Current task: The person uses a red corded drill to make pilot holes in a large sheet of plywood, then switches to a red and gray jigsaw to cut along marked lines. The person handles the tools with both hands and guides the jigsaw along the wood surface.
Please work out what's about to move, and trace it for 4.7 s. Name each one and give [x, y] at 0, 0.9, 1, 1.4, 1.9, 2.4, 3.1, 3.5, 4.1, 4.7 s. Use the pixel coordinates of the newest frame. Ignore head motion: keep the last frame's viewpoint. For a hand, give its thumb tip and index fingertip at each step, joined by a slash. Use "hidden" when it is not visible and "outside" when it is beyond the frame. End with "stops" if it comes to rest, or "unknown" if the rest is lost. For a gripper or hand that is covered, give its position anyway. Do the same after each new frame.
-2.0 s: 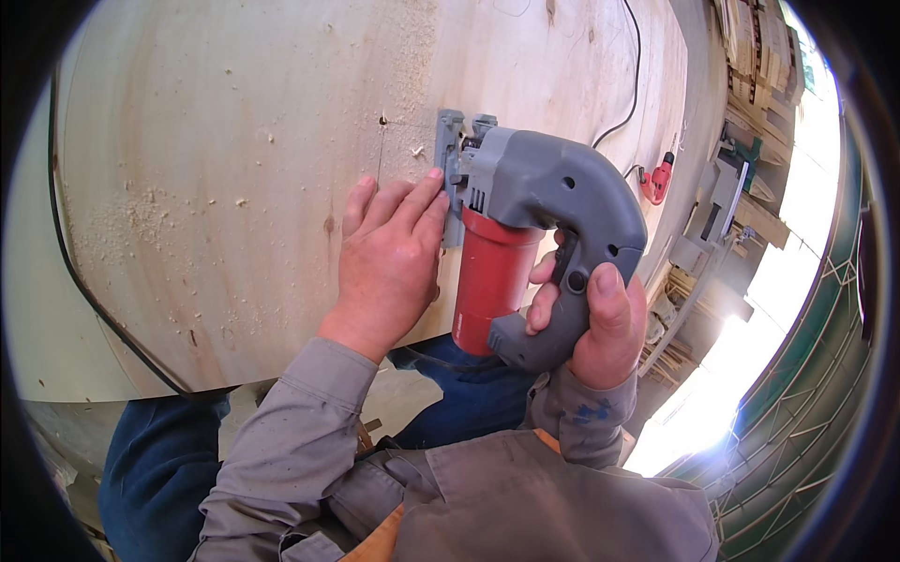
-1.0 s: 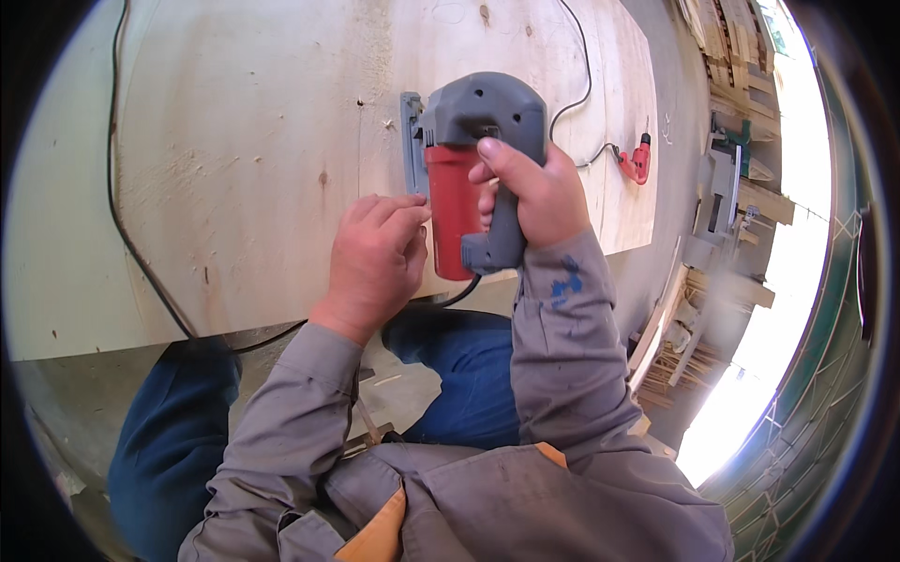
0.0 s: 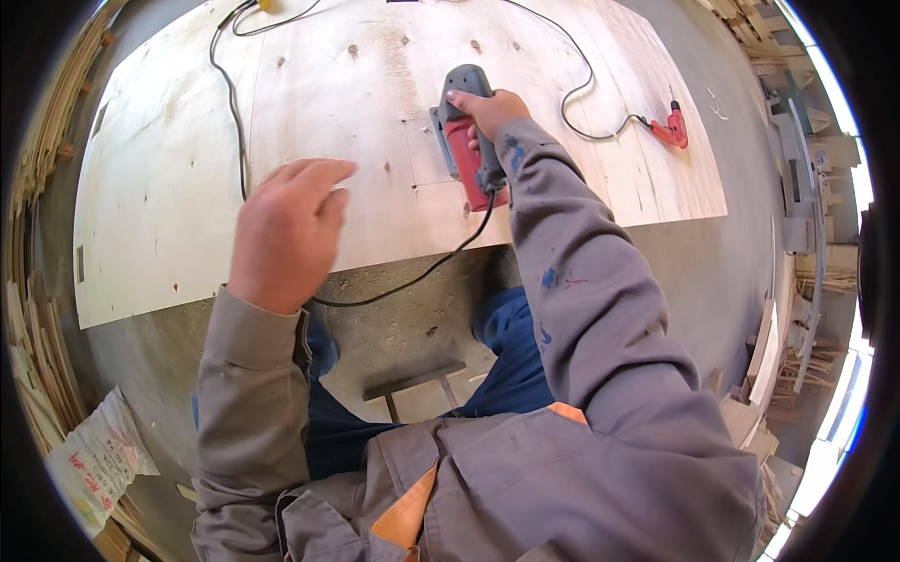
red and gray jigsaw: [468, 135] [544, 132] [549, 173] [554, 248] [567, 236] [562, 238] [550, 237] [529, 232] [476, 220] [473, 213]
left hand: [335, 194]/[342, 171] [342, 204]/[336, 162] [342, 211]/[337, 168] [363, 227]/[361, 186] [389, 228]/[391, 188] [389, 231]/[393, 192] [383, 238]/[387, 197] [363, 224]/[364, 186] [324, 235]/[311, 215] [308, 250]/[302, 208]
right hand: [448, 99]/[468, 122] [578, 113]/[583, 123] [578, 161]/[582, 162] [563, 248]/[567, 238] [570, 248]/[578, 233] [564, 246]/[573, 229] [554, 242]/[559, 227] [544, 230]/[546, 225] [501, 200]/[506, 201] [503, 186]/[507, 189]

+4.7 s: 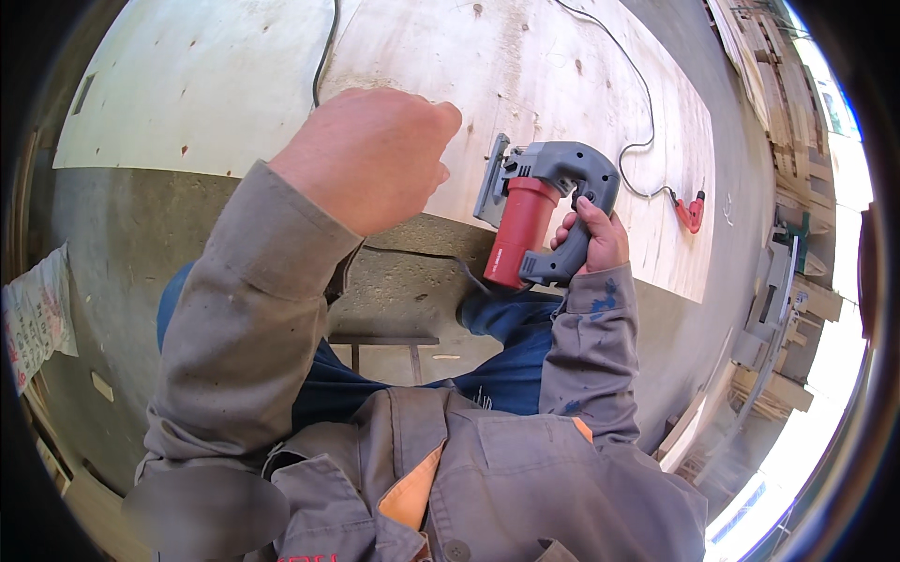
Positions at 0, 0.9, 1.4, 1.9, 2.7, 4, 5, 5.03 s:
red and gray jigsaw: [544, 208] [505, 195] [505, 192] [509, 197] [513, 194] [513, 189] stops
left hand: [424, 169]/[432, 125] [431, 167]/[438, 127] [429, 183]/[440, 140] [450, 215]/[466, 163] [456, 224]/[471, 172] stops
right hand: [584, 199]/[580, 202] [517, 178]/[517, 186] [517, 171]/[515, 181] [526, 178]/[518, 188] [573, 177]/[534, 187] [573, 168]/[531, 191] stops

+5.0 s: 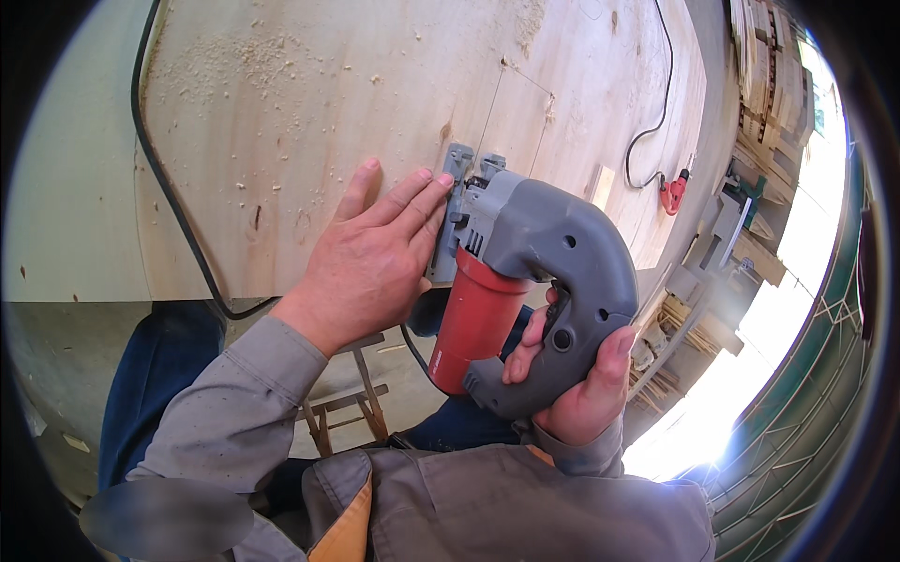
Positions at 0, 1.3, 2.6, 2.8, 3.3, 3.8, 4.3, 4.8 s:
red and gray jigsaw: [520, 275] [525, 266] [533, 253] [532, 252] [535, 245] [537, 242] [539, 236] [541, 231]
left hand: [419, 279]/[442, 199] [415, 248]/[443, 192] [421, 255]/[448, 183] [422, 259]/[448, 180] unknown

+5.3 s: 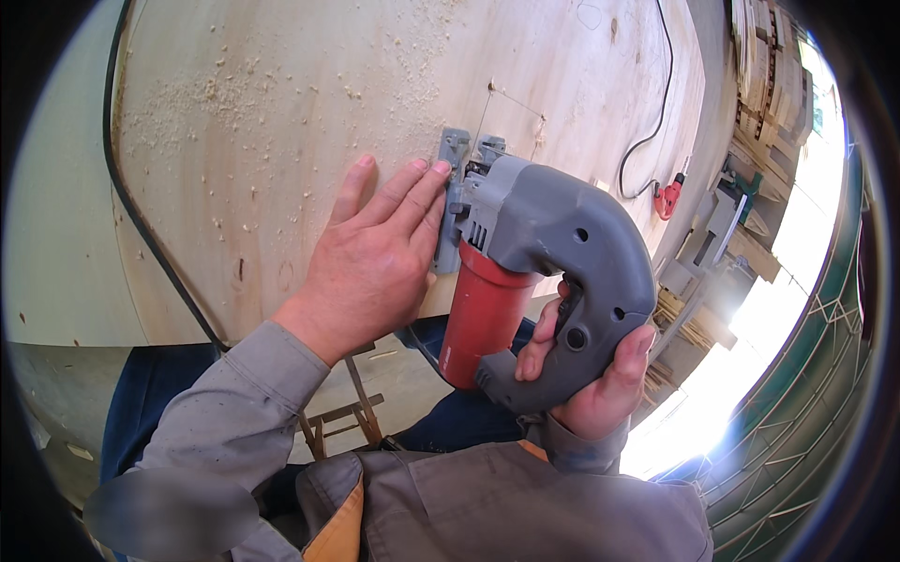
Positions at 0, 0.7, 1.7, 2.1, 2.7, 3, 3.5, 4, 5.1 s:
red and gray jigsaw: [529, 266] [533, 256] [537, 244] [538, 239] [543, 228] [545, 224] [550, 212] [554, 200] [553, 198]
right hand: [656, 326]/[565, 282] [662, 319]/[571, 272] [672, 305]/[577, 263] [676, 301]/[579, 261] [683, 288]/[583, 248] [687, 285]/[585, 247] [694, 273]/[592, 234] [702, 260]/[599, 220] [612, 228]/[585, 189]

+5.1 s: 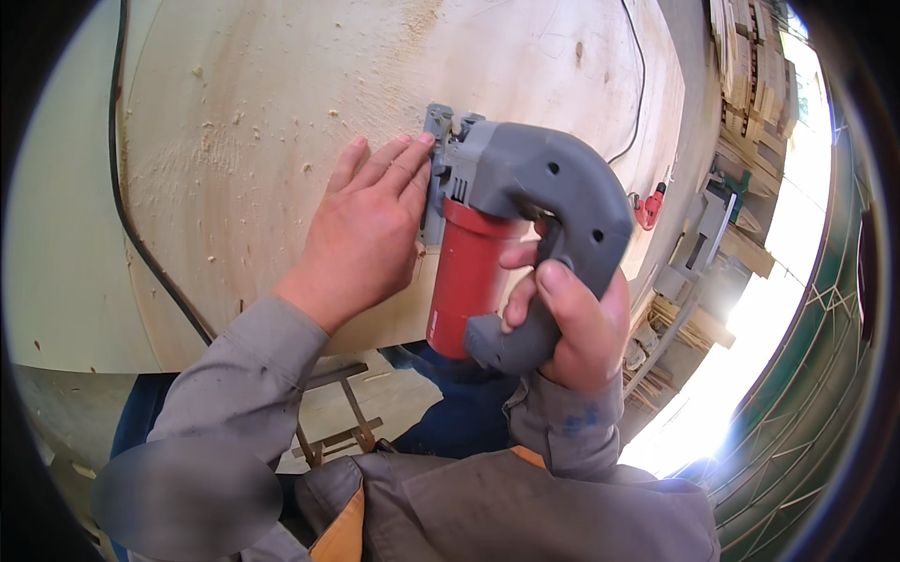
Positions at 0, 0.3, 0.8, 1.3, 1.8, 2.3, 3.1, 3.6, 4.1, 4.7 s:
red and gray jigsaw: [509, 232] [505, 234] [500, 245] [482, 216] [499, 246] [561, 286] [591, 380] [596, 375] [588, 379] [540, 386]
left hand: [400, 235]/[428, 162] [395, 215]/[409, 155] [403, 275]/[416, 221] outside outside outside [406, 497]/[407, 480] [423, 437]/[446, 398] [418, 447]/[441, 414] [414, 490]/[412, 468]
right hand: [554, 261]/[537, 222] [544, 237]/[523, 220] [535, 193]/[516, 208] [497, 186]/[495, 187] [521, 225]/[520, 218] [599, 288]/[602, 267] [602, 390]/[604, 371] [604, 389]/[603, 364] [597, 391]/[597, 369] [557, 399]/[560, 374]

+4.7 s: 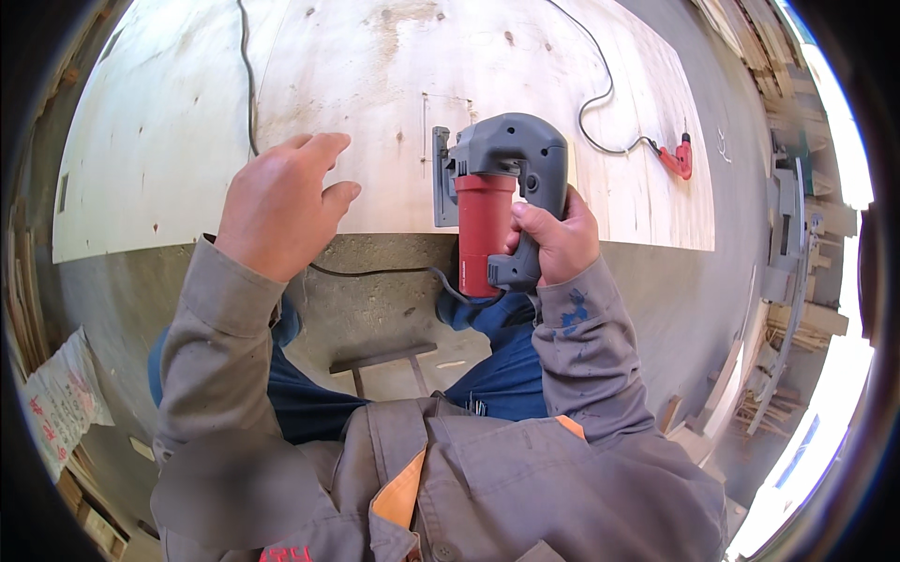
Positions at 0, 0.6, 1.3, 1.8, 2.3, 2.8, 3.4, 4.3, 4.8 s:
red and gray jigsaw: [499, 197] [475, 194] [462, 195] [440, 191] [451, 193] [439, 180] [449, 186] [449, 180] [449, 177]
left hand: [345, 186]/[338, 146] [307, 209]/[296, 166] [304, 214]/[293, 169] [392, 231]/[384, 173] [410, 237]/[412, 178] unknown
right hand: [520, 205]/[524, 194] [502, 193]/[508, 185] [478, 195]/[488, 187] [453, 189]/[462, 194] [464, 184]/[469, 185] [487, 155]/[466, 186] [481, 149]/[471, 183] [477, 142]/[471, 178] [481, 140]/[475, 176]

